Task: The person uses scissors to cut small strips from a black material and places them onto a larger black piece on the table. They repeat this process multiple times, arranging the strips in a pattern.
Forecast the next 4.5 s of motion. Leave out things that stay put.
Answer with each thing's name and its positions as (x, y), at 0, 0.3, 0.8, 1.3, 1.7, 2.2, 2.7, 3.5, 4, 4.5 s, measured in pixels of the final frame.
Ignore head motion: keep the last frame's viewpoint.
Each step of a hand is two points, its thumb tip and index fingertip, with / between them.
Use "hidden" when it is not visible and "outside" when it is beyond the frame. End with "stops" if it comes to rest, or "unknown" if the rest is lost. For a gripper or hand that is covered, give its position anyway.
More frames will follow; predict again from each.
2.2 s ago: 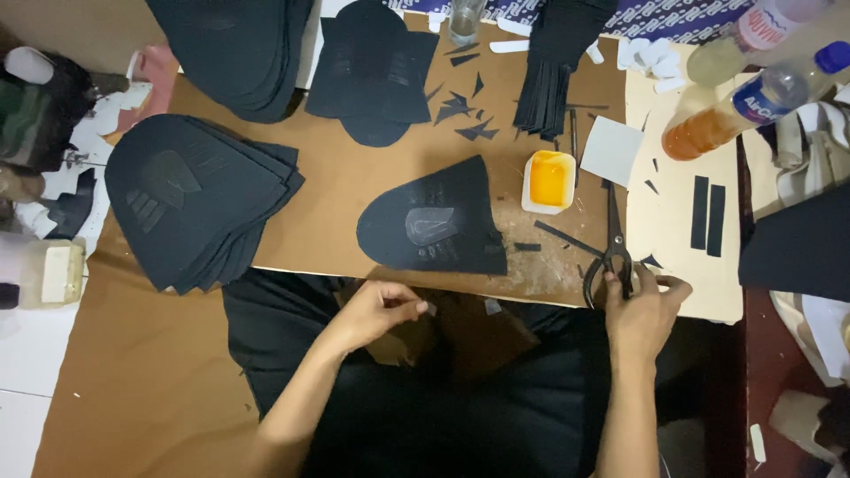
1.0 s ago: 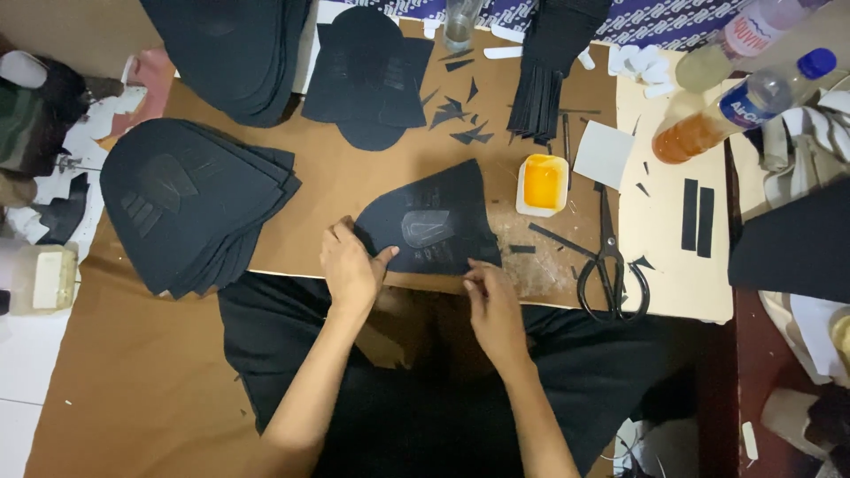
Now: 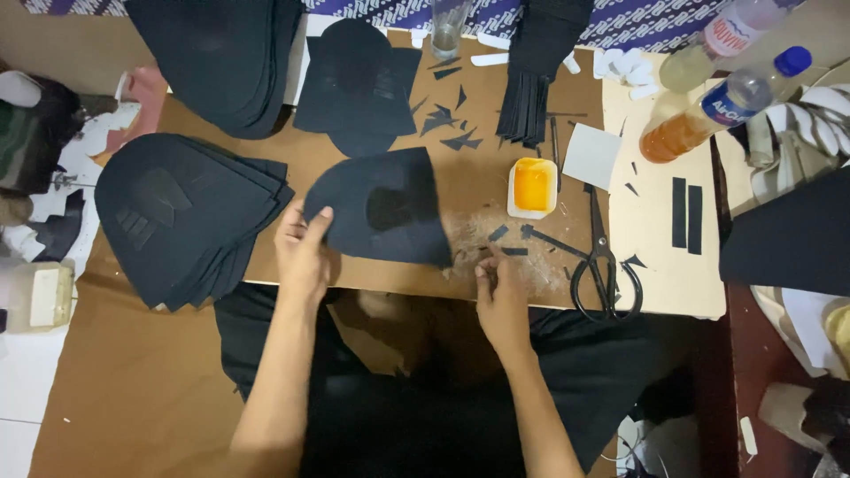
black rounded fabric panel: (380, 208) (355, 234) (404, 257) stops
short black strip: hidden hidden hidden hidden (433, 279) (435, 242) stops
left hand: (330, 206)/(321, 200) (319, 185)/(307, 153) (419, 199)/(416, 179) (432, 280)/(428, 264) (428, 278)/(428, 282) (419, 273)/(423, 259) (422, 274)/(421, 259) (412, 265)/(417, 253) stops
right hand: (479, 269)/(482, 263) (489, 259)/(487, 252) (483, 263)/(489, 259) (452, 276)/(459, 270) (439, 286)/(444, 276) (445, 248)/(446, 239) (436, 250)/(441, 243) stops

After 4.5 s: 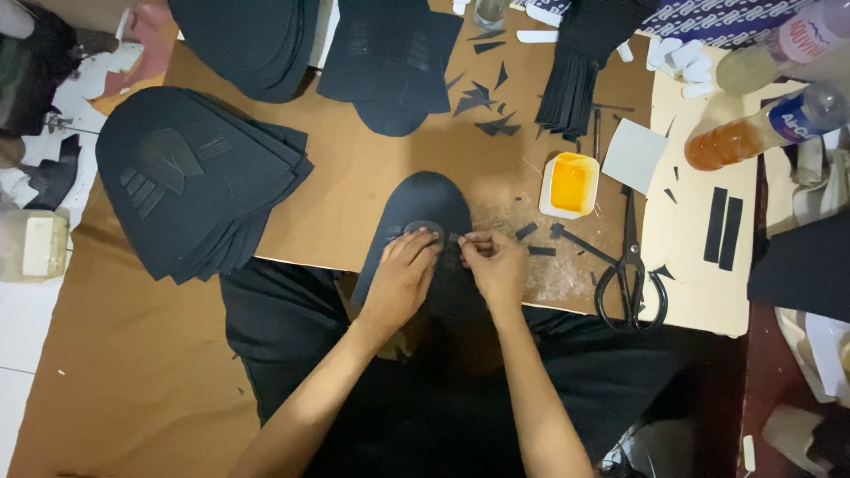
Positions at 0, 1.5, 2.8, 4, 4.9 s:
short black strip: (556, 231) (556, 231) (558, 232) hidden (456, 265)
left hand: (433, 259)/(442, 248) (429, 265)/(454, 238) (427, 258)/(436, 218) (425, 246)/(438, 231) (447, 261)/(446, 261)
right hand: (461, 243)/(464, 239) (461, 234)/(478, 235) (548, 257)/(546, 255) (519, 265)/(513, 246) (462, 270)/(471, 257)

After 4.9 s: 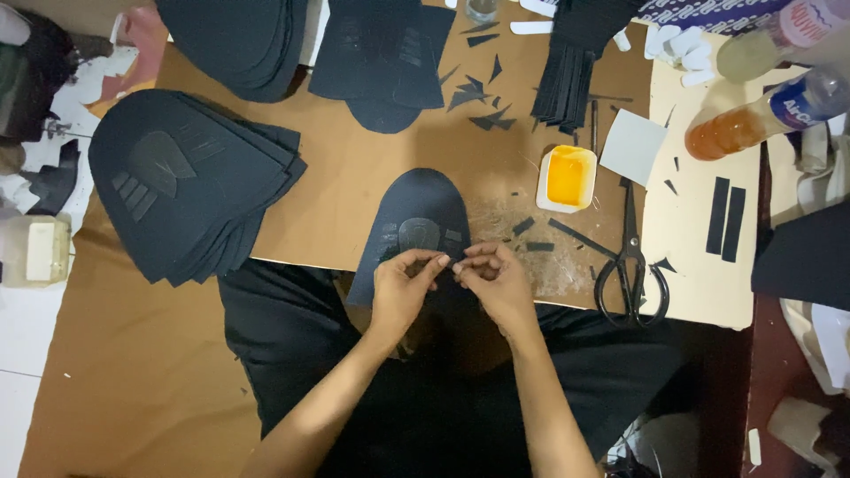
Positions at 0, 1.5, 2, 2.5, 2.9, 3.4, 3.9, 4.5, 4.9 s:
slightly longer black strip: (539, 246) (539, 246) (539, 246) (539, 246) (539, 246) (539, 246) (541, 251) (452, 302) (451, 291)
left hand: (442, 258)/(441, 259) (434, 270)/(447, 249) (437, 272)/(450, 249) (440, 271)/(439, 257) (440, 272)/(438, 260) (430, 270)/(435, 244) (398, 267)/(418, 256) (442, 293)/(450, 298) (440, 285)/(443, 289)
right hand: (457, 267)/(466, 254) (457, 252)/(470, 247) (459, 246)/(478, 248) (463, 241)/(478, 249) (447, 242)/(467, 250) (546, 245)/(548, 232) (542, 252)/(545, 255) (462, 309)/(467, 300) (461, 297)/(463, 284)

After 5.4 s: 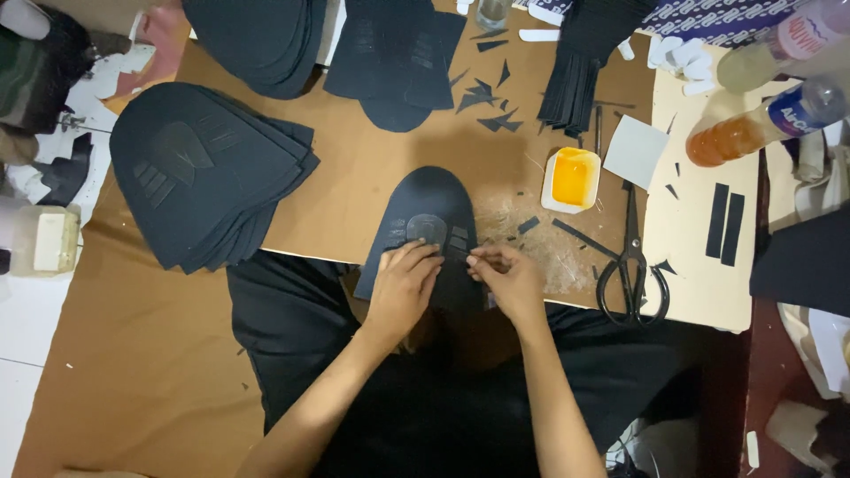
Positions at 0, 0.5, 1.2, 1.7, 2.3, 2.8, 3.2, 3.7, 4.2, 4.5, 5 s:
black scissors: (632, 251) (632, 251) (632, 251) (632, 251) (632, 251) (633, 253) (632, 257) (619, 328) (499, 360) stops
short black strip: (458, 243) (458, 243) (456, 241) (466, 289) (483, 362) (453, 295) (448, 282) (469, 271) (498, 280) (504, 287) (506, 286)
slightly longer black strip: (461, 259) (499, 247) (503, 247) stops
left hand: (438, 266)/(444, 260) (440, 254)/(442, 249) (442, 243)/(445, 237) (425, 244)/(441, 233) (478, 362)/(486, 358) (448, 296)/(447, 280) (445, 286)/(439, 271) (463, 280)/(465, 266) (491, 283)/(496, 274) (496, 291)/(502, 280) (498, 293)/(502, 277)
right hand: (468, 261)/(470, 253) (507, 256)/(511, 245) (467, 249)/(467, 243) (479, 310)/(477, 312) (487, 361)/(497, 334) (605, 292)/(637, 288) (623, 293)/(649, 284) (564, 360)/(592, 335) (479, 393)/(472, 368) stops

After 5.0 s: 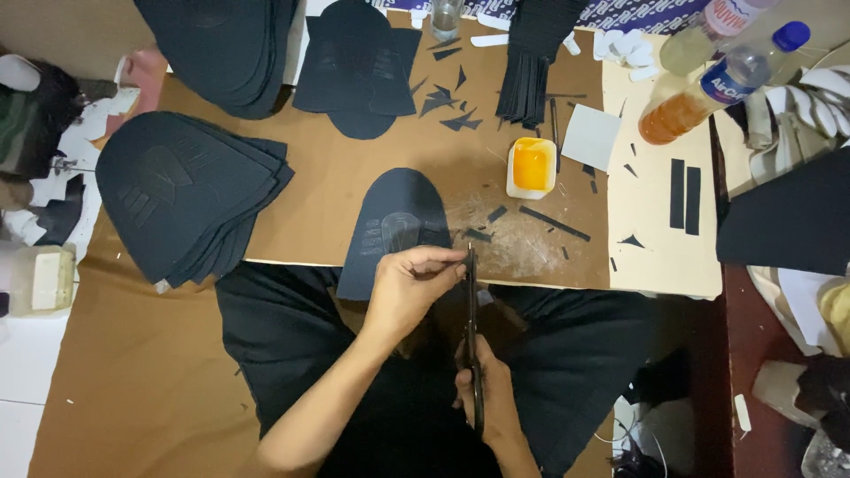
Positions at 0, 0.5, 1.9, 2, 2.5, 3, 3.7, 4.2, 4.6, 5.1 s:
short black strip: (469, 262) (469, 262) (465, 262) (465, 263) (464, 263) (464, 264) (468, 263) (467, 263) (466, 266) (452, 257)
left hand: (464, 270)/(466, 255) (466, 270)/(468, 255) (460, 273)/(461, 255) (461, 273)/(461, 255) (459, 273)/(461, 253) (460, 275)/(462, 256) (464, 276)/(465, 256) (464, 276)/(465, 255) (461, 277)/(463, 258) (446, 257)/(451, 246)
right hand: (458, 367)/(452, 353) (459, 365)/(453, 359) (462, 372)/(449, 356) (459, 373)/(451, 361) (466, 375)/(447, 360) (455, 365)/(450, 350) (461, 366)/(456, 375) (467, 371)/(450, 346) (470, 377)/(448, 358) (468, 367)/(455, 351)

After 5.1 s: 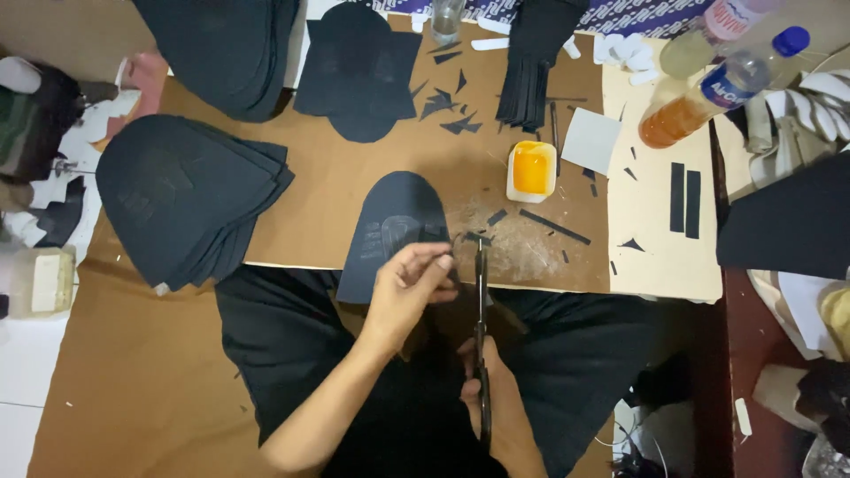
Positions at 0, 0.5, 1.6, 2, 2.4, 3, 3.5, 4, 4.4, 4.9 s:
black scissors: (482, 335) (475, 335) (474, 327) (474, 326) (475, 326) (475, 328) (598, 259) (597, 245) stops
short black strip: (452, 262) (466, 265) (468, 265) (469, 264) (470, 264) (472, 263) (441, 249) (436, 273) (433, 289) (434, 245)
left hand: (445, 262)/(451, 251) (461, 262)/(465, 271) (463, 266)/(463, 271) (465, 266)/(464, 272) (466, 264)/(465, 270) (469, 264)/(467, 272) (438, 255)/(441, 247) (429, 289)/(430, 273) (423, 292)/(418, 280) (404, 252)/(411, 244)
right hand: (467, 372)/(455, 355) (463, 382)/(467, 341) (468, 374)/(447, 340) (465, 370)/(446, 345) (456, 353)/(451, 353) (454, 358)/(454, 371) (579, 280)/(607, 285) (561, 269)/(563, 263) (435, 295)/(439, 285) (442, 246)/(457, 243)

